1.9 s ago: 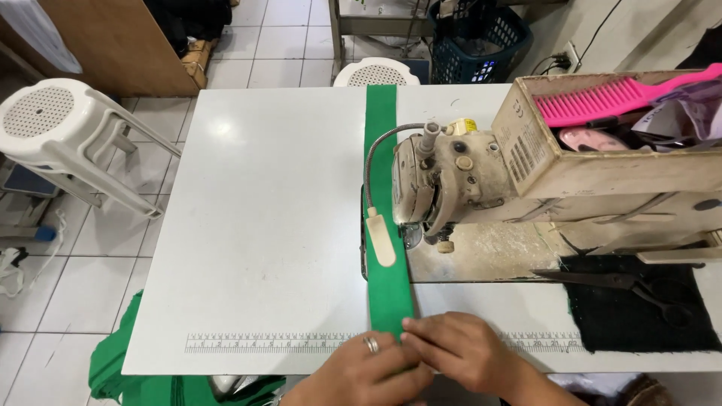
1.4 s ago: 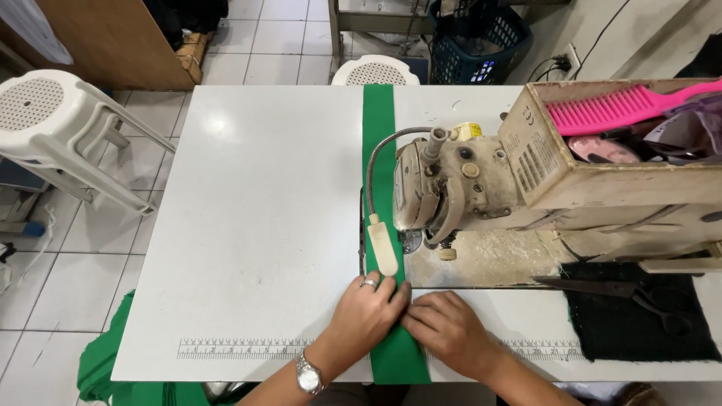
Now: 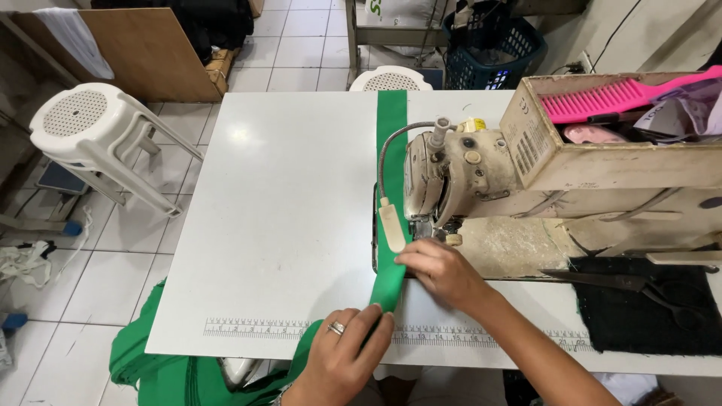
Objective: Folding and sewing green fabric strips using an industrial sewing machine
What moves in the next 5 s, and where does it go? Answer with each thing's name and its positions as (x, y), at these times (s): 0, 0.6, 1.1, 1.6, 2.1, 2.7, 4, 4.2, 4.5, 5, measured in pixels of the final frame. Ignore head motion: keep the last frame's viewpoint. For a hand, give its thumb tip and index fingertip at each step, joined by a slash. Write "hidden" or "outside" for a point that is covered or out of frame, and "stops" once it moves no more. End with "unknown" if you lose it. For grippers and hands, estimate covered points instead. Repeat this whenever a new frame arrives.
green fabric strip: (390, 262) (393, 264) (394, 241) (392, 258) (388, 235) (392, 249) (389, 213) (389, 214) (386, 214) (382, 208)
left hand: (384, 321)/(388, 316) (415, 309)/(417, 297) (405, 267)/(413, 254) (433, 346)/(430, 327) (372, 314)/(378, 313) (413, 326)/(418, 311) (440, 325)/(423, 299) (413, 304)/(413, 307) (406, 311)/(408, 306) (409, 312)/(409, 313)
right hand: (411, 265)/(398, 260) (418, 335)/(413, 332) (415, 286)/(415, 284) (415, 261)/(409, 252) (412, 262)/(402, 253) (420, 348)/(414, 338) (417, 259)/(407, 251) (421, 260)/(412, 251) (422, 260)/(408, 249) (422, 261)/(406, 251)

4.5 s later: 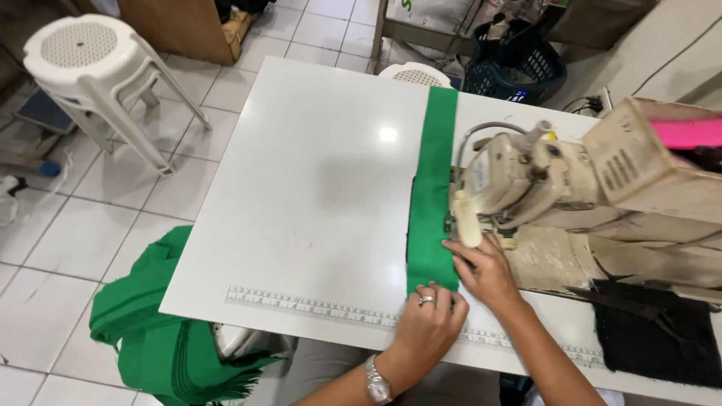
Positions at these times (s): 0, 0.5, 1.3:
right hand: (457, 254)/(445, 241) (457, 255)/(443, 242) (458, 290)/(451, 278)

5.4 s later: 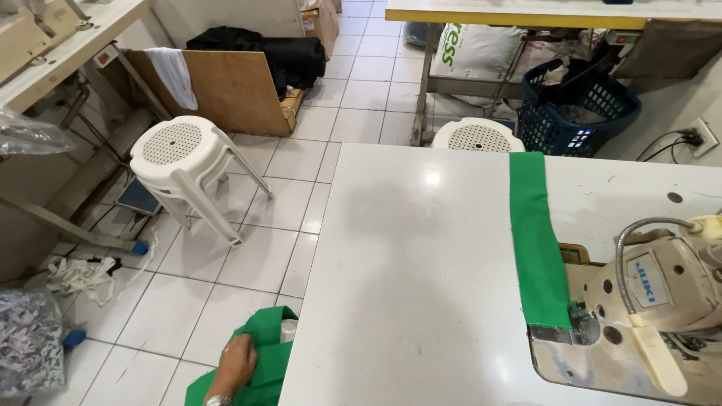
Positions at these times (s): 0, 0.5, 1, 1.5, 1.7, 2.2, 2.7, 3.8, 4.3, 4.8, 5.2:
green fabric strip: (259, 336) (334, 391) outside outside outside outside outside outside outside outside (582, 397)

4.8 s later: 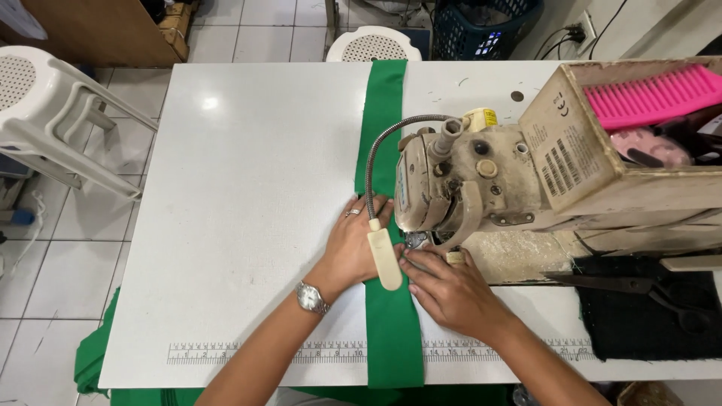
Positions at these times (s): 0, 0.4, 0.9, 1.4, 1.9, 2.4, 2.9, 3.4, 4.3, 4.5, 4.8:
green fabric strip: (393, 304) (393, 294) (379, 306) (388, 314) (396, 281) (399, 281) (386, 282) (383, 288) (400, 284) (396, 283) (391, 275)
left hand: (404, 244)/(393, 202) (393, 247)/(390, 209) (387, 367)/(387, 379) (413, 397)/(418, 379) (403, 302)/(408, 291) (390, 248)/(392, 235) (433, 396)/(416, 373) (388, 360)/(398, 350) (391, 273)/(396, 267) (388, 253)/(389, 243) (388, 241)/(389, 230)
right hand: (412, 290)/(401, 263) (417, 274)/(400, 249) (423, 284)/(407, 267) (414, 358)/(401, 348) (416, 330)/(410, 325) (411, 267)/(406, 263) (410, 259)/(402, 242) (409, 278)/(393, 273) (412, 299)/(409, 292) (407, 273)/(407, 272) (408, 253)/(408, 255)

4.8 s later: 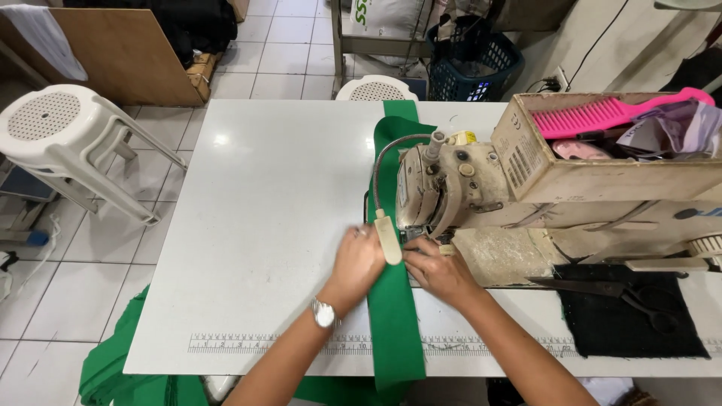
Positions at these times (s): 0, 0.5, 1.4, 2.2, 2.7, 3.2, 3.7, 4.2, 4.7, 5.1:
green fabric strip: (391, 282) (383, 279) (391, 274) (386, 274) (386, 277) (394, 271) (388, 256) (390, 253) (388, 250) (384, 232)
left hand: (388, 251)/(389, 241) (374, 339)/(381, 341) (405, 305)/(409, 294) (384, 247)/(384, 236) (386, 373)/(382, 375) (405, 376)/(410, 367) (398, 305)/(404, 293) (393, 261)/(392, 248) (432, 392)/(424, 364) (368, 328)/(378, 325)
right hand: (407, 264)/(407, 265) (407, 264)/(400, 254) (414, 336)/(405, 329) (410, 265)/(405, 263) (410, 267)/(402, 255) (409, 328)/(397, 321) (414, 334)/(405, 329) (407, 279)/(404, 279) (410, 270)/(401, 259) (405, 268)/(399, 259)

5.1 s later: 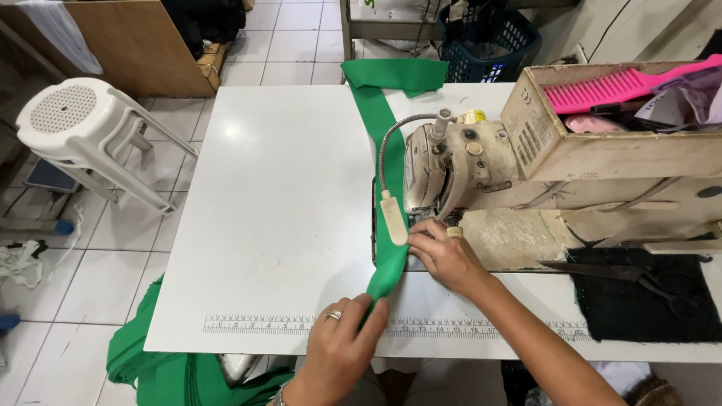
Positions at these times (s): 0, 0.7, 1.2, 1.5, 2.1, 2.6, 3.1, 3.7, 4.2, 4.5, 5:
green fabric strip: (389, 214) (393, 214) (393, 228) (395, 238) (390, 251) (387, 251) (391, 251) (392, 230) (388, 200) (386, 177) (391, 171)
left hand: (372, 307)/(383, 305) (414, 308)/(419, 292) (395, 255)/(400, 246) (390, 233)/(393, 219) (405, 359)/(397, 348) (391, 339)/(401, 330) (414, 376)/(411, 327) (404, 285)/(409, 270) (397, 242)/(396, 226) (416, 290)/(411, 275) (406, 264)/(398, 260)
right hand: (412, 251)/(405, 242) (418, 327)/(414, 322) (418, 276)/(410, 269) (414, 249)/(408, 251) (416, 251)/(409, 242) (405, 297)/(393, 287) (424, 326)/(405, 305) (413, 312)/(404, 305) (410, 260)/(406, 258) (411, 258)/(402, 247) (409, 256)/(407, 250)

